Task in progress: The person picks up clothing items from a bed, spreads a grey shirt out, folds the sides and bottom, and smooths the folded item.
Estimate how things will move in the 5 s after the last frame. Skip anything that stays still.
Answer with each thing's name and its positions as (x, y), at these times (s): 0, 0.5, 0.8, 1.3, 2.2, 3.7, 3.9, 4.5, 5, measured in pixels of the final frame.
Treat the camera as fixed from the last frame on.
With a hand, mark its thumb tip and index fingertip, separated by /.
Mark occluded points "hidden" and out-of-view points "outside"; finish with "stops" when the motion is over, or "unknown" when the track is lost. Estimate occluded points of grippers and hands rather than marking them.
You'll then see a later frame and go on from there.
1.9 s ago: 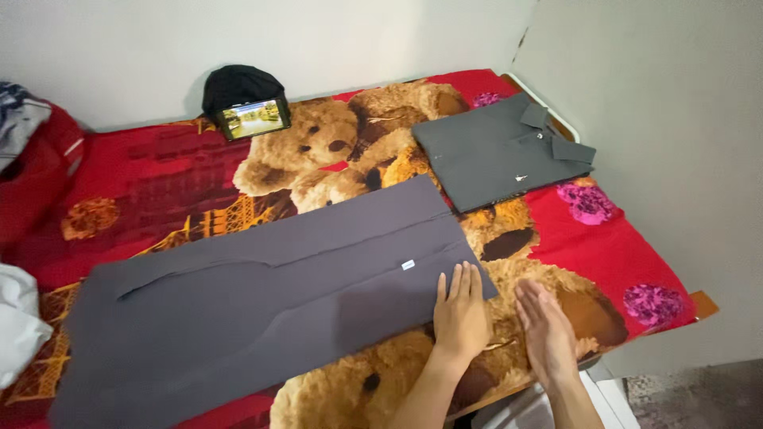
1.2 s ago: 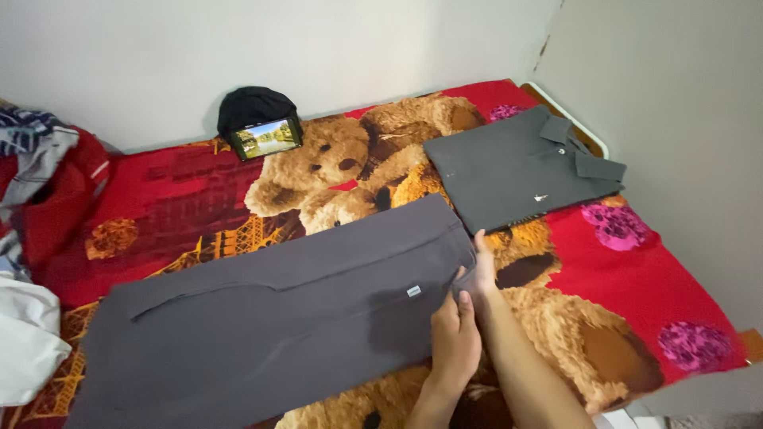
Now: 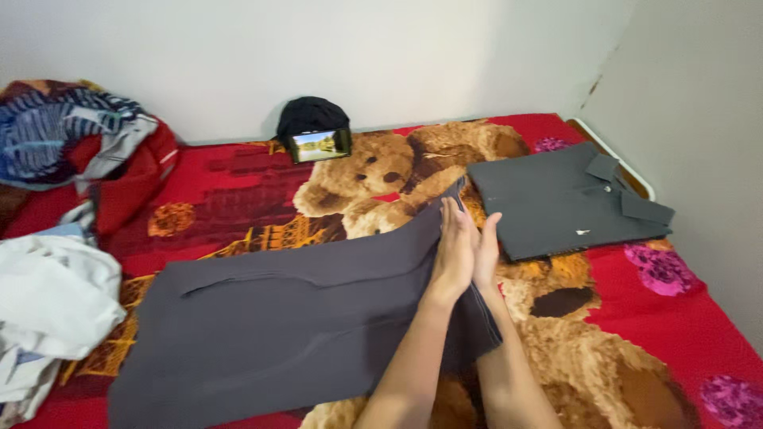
grey t-shirt: (298, 324) (260, 309) (227, 331) (227, 331) (243, 327) (252, 325) stops
left hand: (457, 213)/(448, 199) (131, 265)/(189, 224) outside/(34, 333) (315, 411)/(319, 374) (324, 393)/(327, 376) (356, 365)/(340, 337) (282, 334)/(282, 323) (263, 272)/(243, 249) (192, 276)/(164, 257)
right hand: (497, 215)/(452, 202) (187, 236)/(200, 214) (143, 324)/(160, 285) (364, 280)/(367, 272) (326, 236)/(330, 242) (307, 281)/(314, 248) (297, 268)/(312, 239) (286, 270)/(289, 241) (280, 261)/(297, 231)

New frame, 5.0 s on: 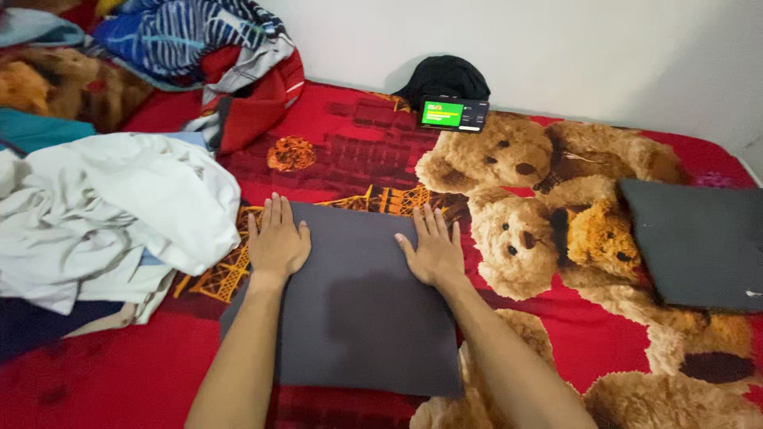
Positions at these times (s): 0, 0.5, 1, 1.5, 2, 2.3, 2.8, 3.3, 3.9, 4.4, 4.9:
left hand: (304, 225)/(280, 197) (375, 275)/(380, 244) (327, 248)/(309, 216) (321, 301)/(306, 258) (453, 389)/(460, 341) (454, 377)/(458, 351) (454, 276)/(439, 249) (442, 221)/(421, 177) (432, 241)/(417, 199) (373, 296)/(361, 256) (331, 303)/(314, 266)
right hand: (399, 236)/(420, 207) (382, 279)/(385, 244) (382, 251)/(400, 217) (423, 279)/(446, 244) (454, 220)/(466, 218) (432, 223)/(439, 235) (451, 174)/(461, 154) (438, 148)/(457, 123) (446, 175)/(460, 153) (406, 270)/(413, 235) (414, 295)/(439, 255)

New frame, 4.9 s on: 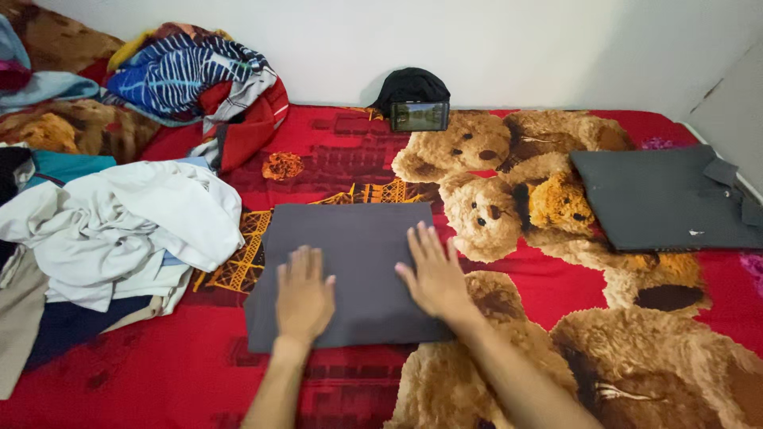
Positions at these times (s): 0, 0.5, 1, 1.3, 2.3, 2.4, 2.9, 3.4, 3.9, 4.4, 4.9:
grey t-shirt: (349, 275) (349, 275) (354, 282) (411, 276) (445, 265) (445, 265) (445, 265) (445, 265) (445, 265) (445, 265) (455, 276)
left hand: (334, 280)/(317, 251) (421, 218)/(415, 200) (437, 202)/(431, 203) (491, 196)/(485, 195) (425, 220)/(418, 196) (418, 216)/(407, 192) (414, 225)/(404, 198) (413, 225)/(398, 200) (440, 254)/(427, 223) (494, 332)/(492, 321) (546, 347)/(550, 335)
right hand: (402, 265)/(420, 231) (449, 306)/(455, 298) (444, 326)/(460, 346) (509, 343)/(525, 366) (460, 235)/(473, 208) (464, 230)/(479, 204) (461, 229)/(474, 206) (453, 227)/(468, 199) (492, 227)/(508, 205) (568, 351)/(575, 327) (550, 357)/(576, 326)

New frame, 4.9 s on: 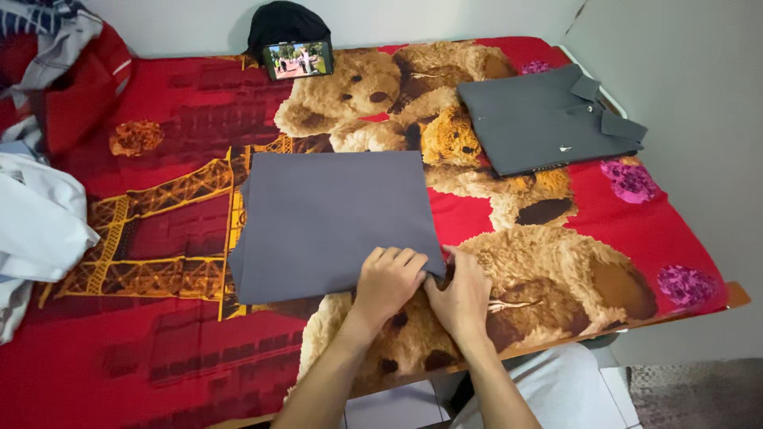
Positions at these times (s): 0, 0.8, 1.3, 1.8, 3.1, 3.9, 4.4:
left hand: (421, 272)/(422, 261) (396, 288)/(403, 266) (274, 277)/(256, 240) (352, 249)/(333, 214) (347, 180)/(339, 156) (284, 171)/(251, 149) (351, 196)/(342, 167)
right hand: (429, 280)/(447, 247) (447, 290)/(441, 276) (439, 293)/(426, 274) (367, 243)/(375, 207) (351, 179)/(353, 154) (374, 163)/(396, 137) (355, 215)/(361, 183)

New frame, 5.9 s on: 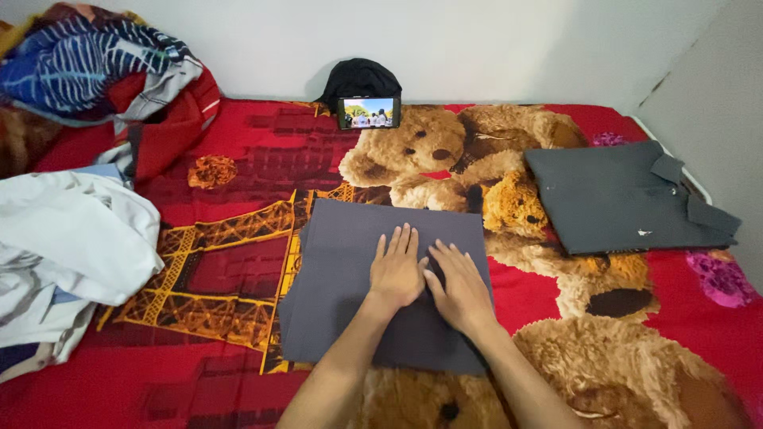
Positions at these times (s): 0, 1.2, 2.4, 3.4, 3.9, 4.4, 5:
grey t-shirt: (391, 284) (391, 284) (391, 284) (391, 283) (324, 247) (338, 270) (405, 329)
left hand: (424, 259)/(411, 227) (369, 254)/(337, 224) (318, 312)/(294, 276) (381, 267)/(369, 244) (347, 224)/(357, 211) (334, 252)/(358, 237) (309, 285)/(343, 270)
right hand: (430, 277)/(432, 251) (450, 243)/(482, 223) (446, 330)/(480, 291) (463, 253)/(460, 237) (266, 190)/(272, 141) (453, 354)/(438, 343) (459, 343)/(439, 341)

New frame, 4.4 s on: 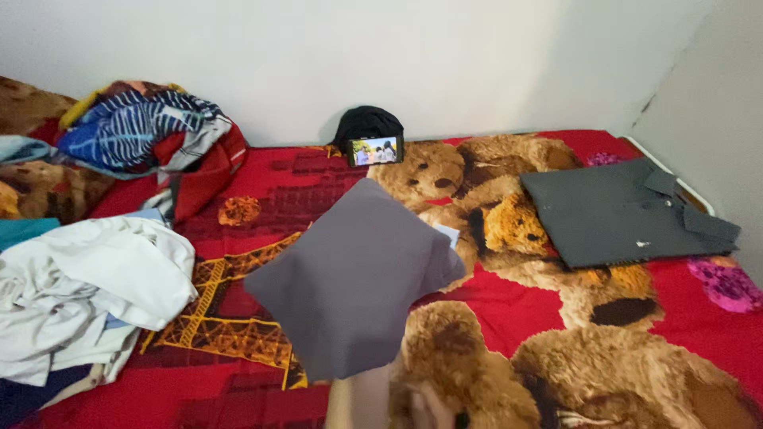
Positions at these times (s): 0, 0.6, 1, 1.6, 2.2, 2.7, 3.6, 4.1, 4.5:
grey t-shirt: (355, 280) (419, 336) (415, 358) (418, 364) (422, 372) (418, 372) (422, 375) stops
left hand: (351, 266)/(373, 254) (330, 296)/(361, 284) (295, 332)/(332, 313) (304, 362)/(314, 332) (327, 403)/(311, 370) outside/(300, 403) (468, 285)/(447, 274) (472, 288)/(462, 270) (467, 290)/(462, 280)
right hand: (462, 354)/(449, 345) (473, 352)/(454, 352) (478, 344)/(455, 343) (503, 334)/(476, 332) (516, 334)/(485, 332) (527, 339)/(492, 337) (537, 320)/(485, 326) (536, 310)/(487, 314) (535, 303)/(482, 304)

